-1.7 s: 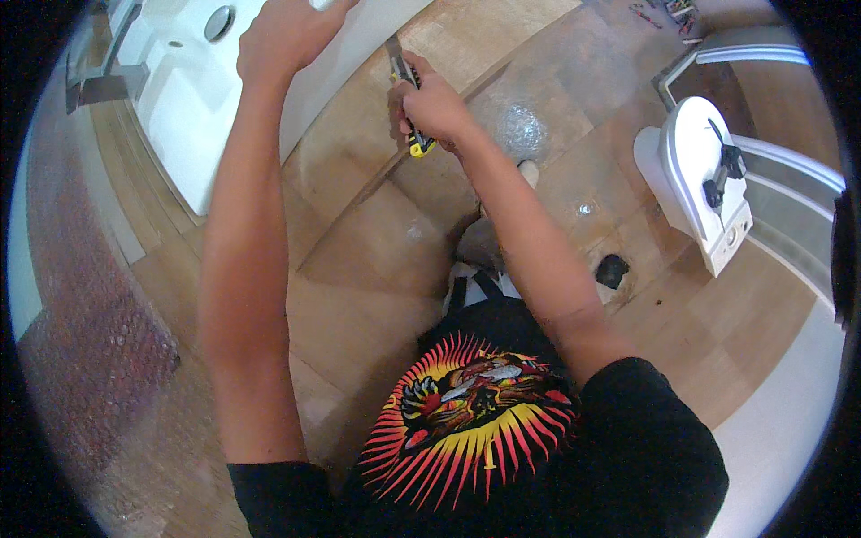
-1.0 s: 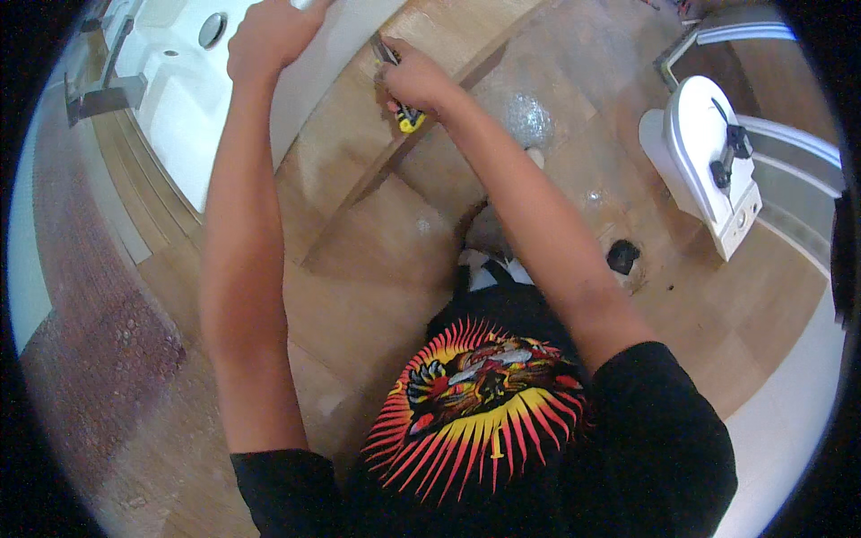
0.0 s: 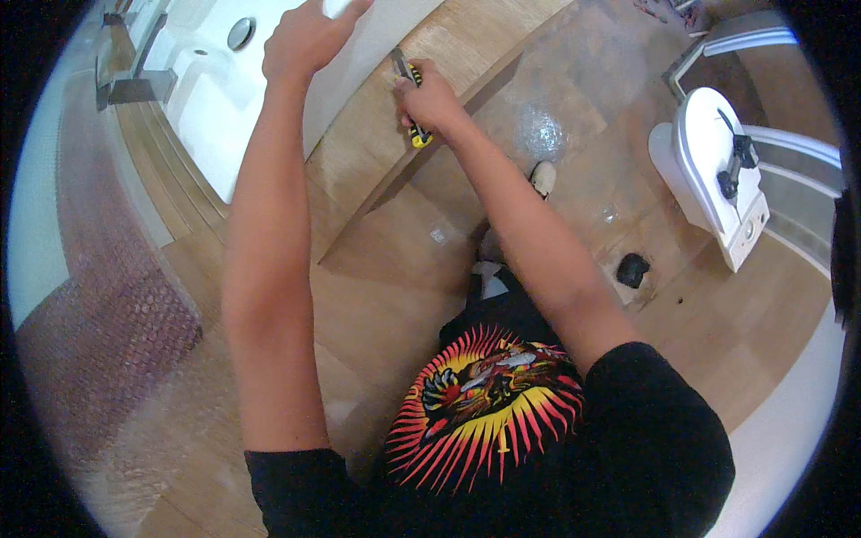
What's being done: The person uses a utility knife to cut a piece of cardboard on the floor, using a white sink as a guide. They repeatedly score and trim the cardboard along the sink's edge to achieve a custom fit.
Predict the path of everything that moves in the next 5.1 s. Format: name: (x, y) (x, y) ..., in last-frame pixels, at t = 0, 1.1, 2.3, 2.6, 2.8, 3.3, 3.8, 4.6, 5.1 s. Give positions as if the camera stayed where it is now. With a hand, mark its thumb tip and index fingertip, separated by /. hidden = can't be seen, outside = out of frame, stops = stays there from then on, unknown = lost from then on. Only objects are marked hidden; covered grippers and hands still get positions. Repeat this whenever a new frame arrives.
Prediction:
left hand: outside (370, 6)/(309, 5) (356, 4)/(294, 0) (363, 3)/outside outside outside outside outside outside
right hand: (399, 82)/(411, 64) (399, 91)/(407, 70) (403, 92)/(399, 64) (402, 94)/(397, 71) (403, 92)/(398, 71) (406, 88)/(398, 66) (400, 97)/(395, 80) (395, 103)/(395, 73) (394, 100)/(395, 70)

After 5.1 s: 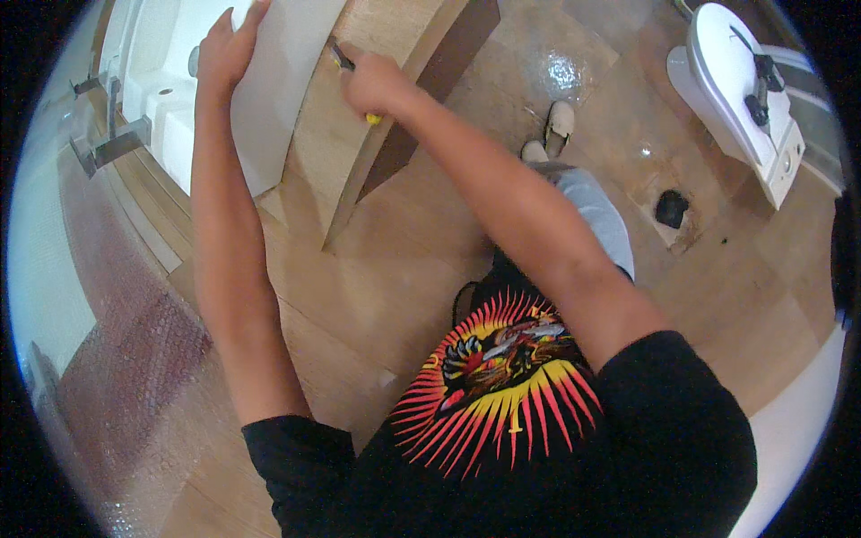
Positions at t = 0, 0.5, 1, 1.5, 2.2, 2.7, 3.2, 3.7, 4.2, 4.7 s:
yellow and black utility knives: (352, 78) (358, 86) (369, 82) (377, 85) (372, 96) (382, 33) (382, 22) (386, 45) (385, 53) (384, 53)
right hand: (348, 83)/(345, 54) (353, 85)/(347, 63) (360, 77)/(359, 54) (369, 85)/(369, 64) (351, 63)/(370, 79) (385, 39)/(390, 31) (375, 24)/(381, 9) (360, 47)/(382, 32) (361, 58)/(384, 41) (364, 54)/(390, 37)

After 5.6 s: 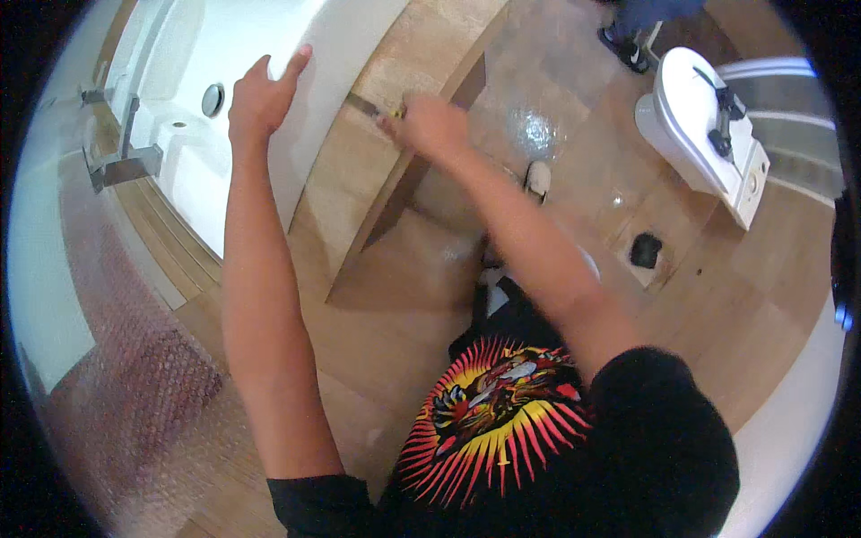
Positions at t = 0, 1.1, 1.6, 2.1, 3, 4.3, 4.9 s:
yellow and black utility knives: (398, 122) (405, 121) (419, 140) (485, 159) (437, 137) (467, 135) (432, 148)
left hand: (313, 52)/(262, 59) (313, 50)/(265, 56) (314, 47)/(266, 51) (314, 47)/(267, 53) (312, 49)/(260, 58) (324, 45)/(279, 56) (323, 41)/(280, 52)
right hand: (384, 124)/(410, 111) (390, 116)/(424, 112) (398, 143)/(429, 135) (477, 123)/(472, 146) (430, 103)/(423, 135) (452, 123)/(464, 99) (420, 143)/(423, 142)

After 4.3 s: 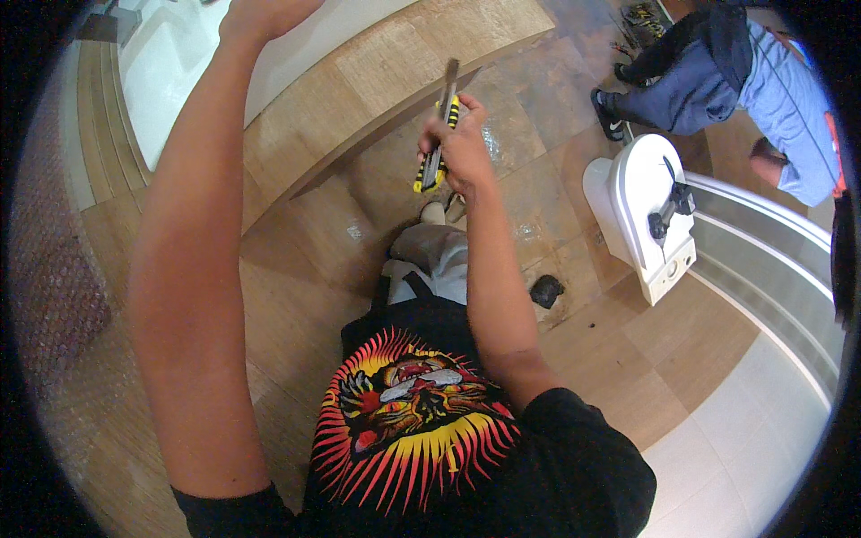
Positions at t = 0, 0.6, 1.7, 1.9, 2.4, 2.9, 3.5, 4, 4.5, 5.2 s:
yellow and black utility knives: (439, 134) (399, 134) (348, 112) (351, 111) (333, 122) (396, 157) (507, 138) outside outside outside
left hand: outside outside outside outside outside outside outside/(260, 7) outside unknown
right hand: (430, 117)/(452, 98) (390, 124)/(392, 124) (349, 107)/(362, 80) (349, 105)/(358, 80) (331, 121)/(337, 92) (398, 153)/(406, 124) (509, 133)/(506, 118) outside outside outside

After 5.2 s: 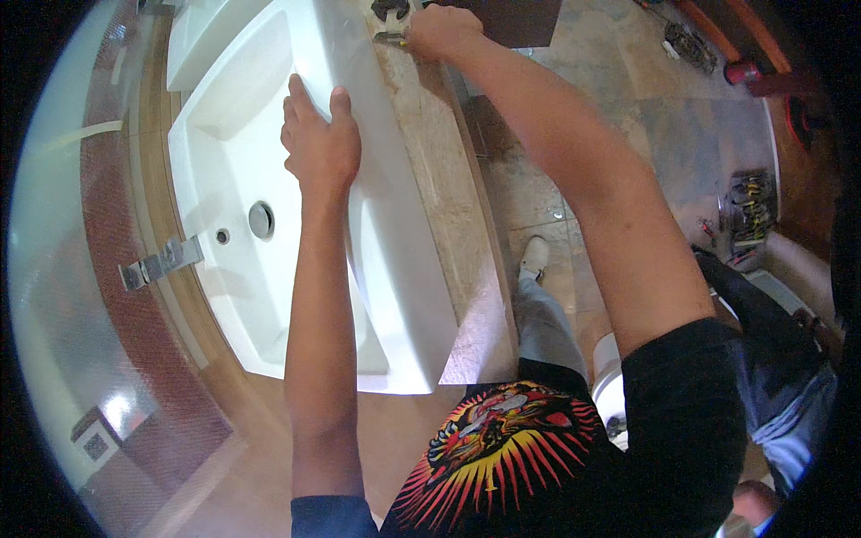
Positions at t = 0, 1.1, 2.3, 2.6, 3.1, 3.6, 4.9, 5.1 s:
yellow and black utility knives: (417, 38) (420, 60) (468, 228) (473, 233) (457, 112) (441, 125) (488, 295) (488, 296)
left hand: (341, 92)/(293, 82) (335, 91)/(291, 84) (332, 74)/(289, 66) (334, 71)/(289, 65) (345, 75)/(297, 70) (346, 76)/(296, 70) (334, 71)/(288, 68) (328, 69)/(285, 67)
right hand: (419, 37)/(421, 30) (421, 69)/(424, 61) (474, 231)/(480, 224) (485, 235)/(488, 226) (459, 113)/(469, 110) (423, 123)/(413, 98) (483, 297)/(463, 264) (487, 297)/(469, 267)

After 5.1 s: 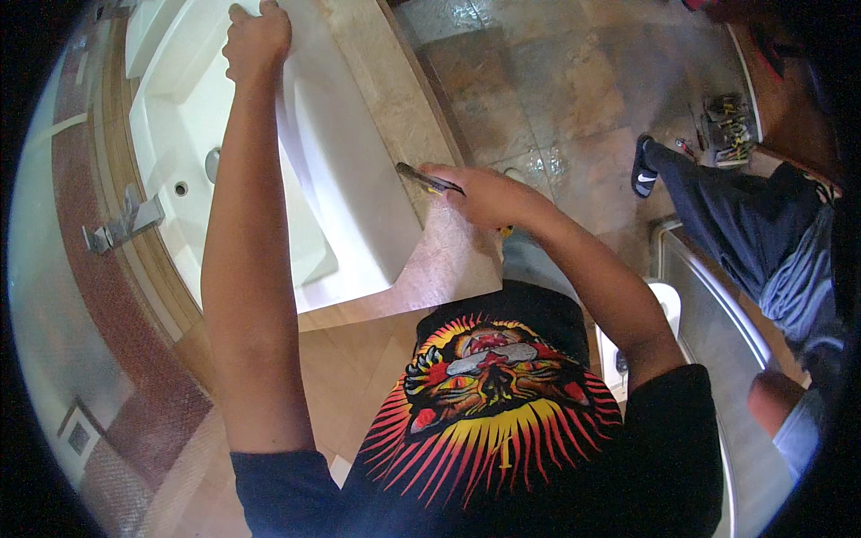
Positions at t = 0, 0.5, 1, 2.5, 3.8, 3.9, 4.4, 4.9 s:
yellow and black utility knives: (449, 194) (406, 102) (419, 121) (454, 220) (466, 201) (470, 206) (460, 238) (460, 241)
left hand: (264, 2)/(227, 14) outside/(231, 11) outside/(232, 12) (258, 2)/(228, 4) (373, 259)/(381, 241) (371, 260)/(378, 242) (355, 261)/(375, 233) (267, 296)/(228, 281)
right hand: (447, 194)/(423, 165) (392, 96)/(380, 73) (409, 121)/(390, 95) (456, 232)/(429, 197) (458, 221)/(474, 188) (460, 229)/(476, 196) (457, 260)/(473, 224) (450, 238)/(462, 217)

